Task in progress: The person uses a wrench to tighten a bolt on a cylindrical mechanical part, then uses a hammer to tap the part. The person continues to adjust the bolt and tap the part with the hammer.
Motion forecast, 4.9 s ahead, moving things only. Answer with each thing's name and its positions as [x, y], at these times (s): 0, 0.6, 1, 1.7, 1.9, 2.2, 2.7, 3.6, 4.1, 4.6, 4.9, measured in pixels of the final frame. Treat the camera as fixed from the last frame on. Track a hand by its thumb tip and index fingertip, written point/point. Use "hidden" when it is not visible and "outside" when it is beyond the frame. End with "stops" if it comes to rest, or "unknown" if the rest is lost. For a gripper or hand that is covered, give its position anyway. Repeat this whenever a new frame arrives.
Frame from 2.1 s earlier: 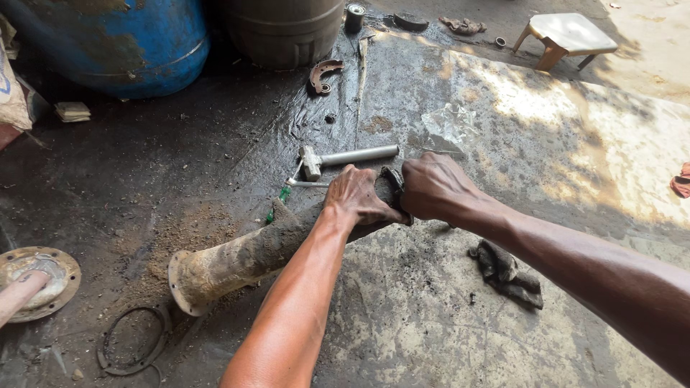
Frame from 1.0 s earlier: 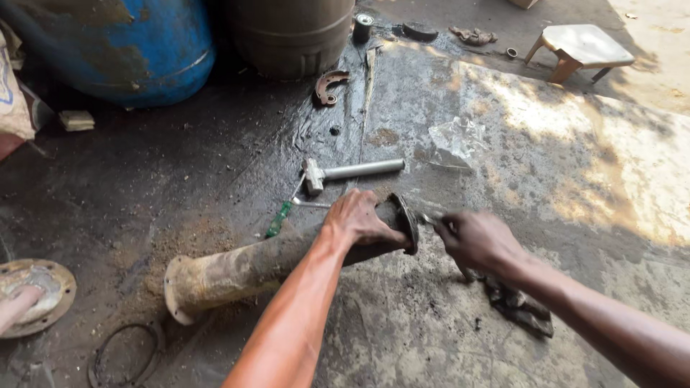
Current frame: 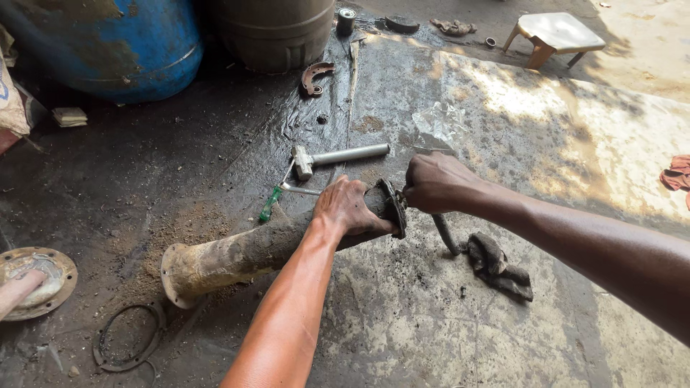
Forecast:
grimy flanged metal cylinder with bent rod: [280, 242] [279, 250] [280, 250] [279, 253] [277, 253] [274, 250] [281, 245] [276, 242] [278, 244] [283, 250] [277, 260]
small open-ended wrench: hidden hidden hidden hidden hidden hidden [406, 211] hidden hidden [414, 206] [427, 195]
long silver ring wrench: [307, 191] [304, 202] [306, 199] [309, 192] [307, 192] [308, 189] [306, 191] [306, 187] [304, 189] [310, 195] [309, 211]
left hand: [391, 235]/[358, 205] [400, 255]/[363, 213] [399, 253]/[361, 214] [396, 247]/[359, 217] [395, 246]/[359, 217] [392, 241]/[358, 215] [397, 246]/[361, 213] [385, 235]/[353, 208] [389, 242]/[355, 208] [395, 248]/[357, 213] [386, 264]/[355, 213]
right hand: [420, 189]/[430, 199] [388, 210]/[394, 223] [391, 207]/[400, 220] [409, 226]/[415, 245] [399, 225]/[410, 247] [399, 223]/[407, 242] [419, 222]/[421, 232] [393, 222]/[400, 220] [412, 216]/[407, 217] [428, 207]/[429, 212] [428, 230]/[439, 200]

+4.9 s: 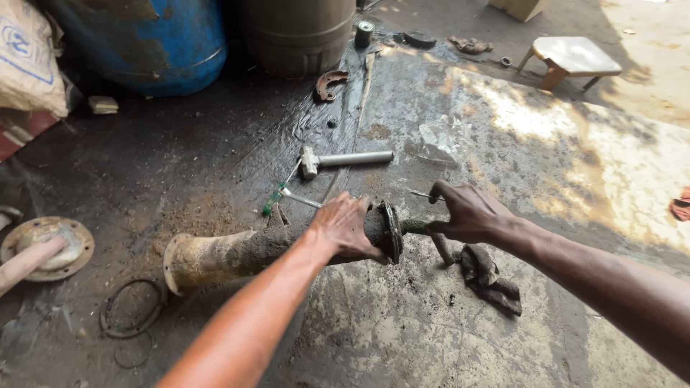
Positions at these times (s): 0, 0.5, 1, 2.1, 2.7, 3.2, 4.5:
grimy flanged metal cylinder with bent rod: [280, 249] [285, 243] [298, 267] [297, 253] stops
small open-ended wrench: [424, 195] [458, 226] [483, 248] [465, 168] [454, 226] [446, 210] [446, 210]
long silver ring wrench: [307, 202] [313, 195] [322, 219] [434, 285] stops
dark greasy rag: [489, 280] [489, 280] [487, 268] [465, 239] [477, 255] [470, 232] [470, 232]
green-handled screwdriver: [281, 190] [281, 190] [281, 190] [281, 190] [287, 180] [324, 173] [381, 225]
left hand: [382, 259]/[357, 210] [350, 234]/[347, 209] [369, 267]/[367, 227] [423, 227]/[421, 233] [277, 202]/[272, 198] [313, 160]/[303, 172] [318, 215]/[307, 221]
right hand: [424, 229]/[438, 202] [437, 219]/[436, 210] [472, 265]/[491, 240] [449, 188]/[456, 184] [474, 232]/[460, 224] [395, 189]/[396, 164] [363, 277]/[373, 272]

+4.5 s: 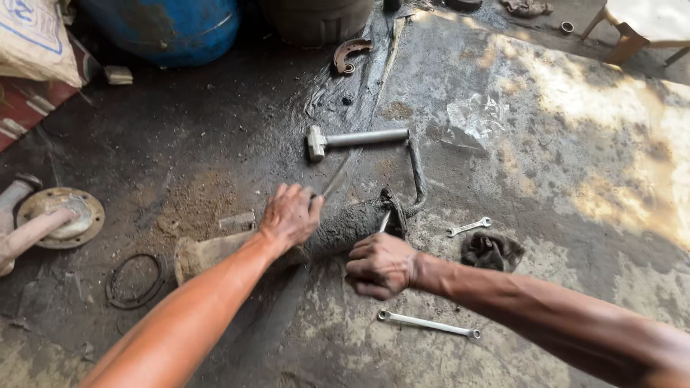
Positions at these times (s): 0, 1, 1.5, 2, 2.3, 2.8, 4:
green-handled screwdriver: [381, 231] [375, 218] [382, 187] [388, 153] [384, 164] [386, 171] [389, 193]
left hand: [320, 207]/[310, 210] [326, 226]/[318, 206] [326, 228]/[324, 204] [327, 224]/[320, 203] [325, 225]/[318, 203] [325, 220]/[315, 202] [331, 230]/[310, 198]
right hand: [353, 286]/[366, 281] [353, 279]/[368, 272] [378, 210]/[391, 215] [394, 105]/[407, 121] [378, 121]/[385, 146] [368, 123]/[377, 144] [391, 149]/[398, 172]

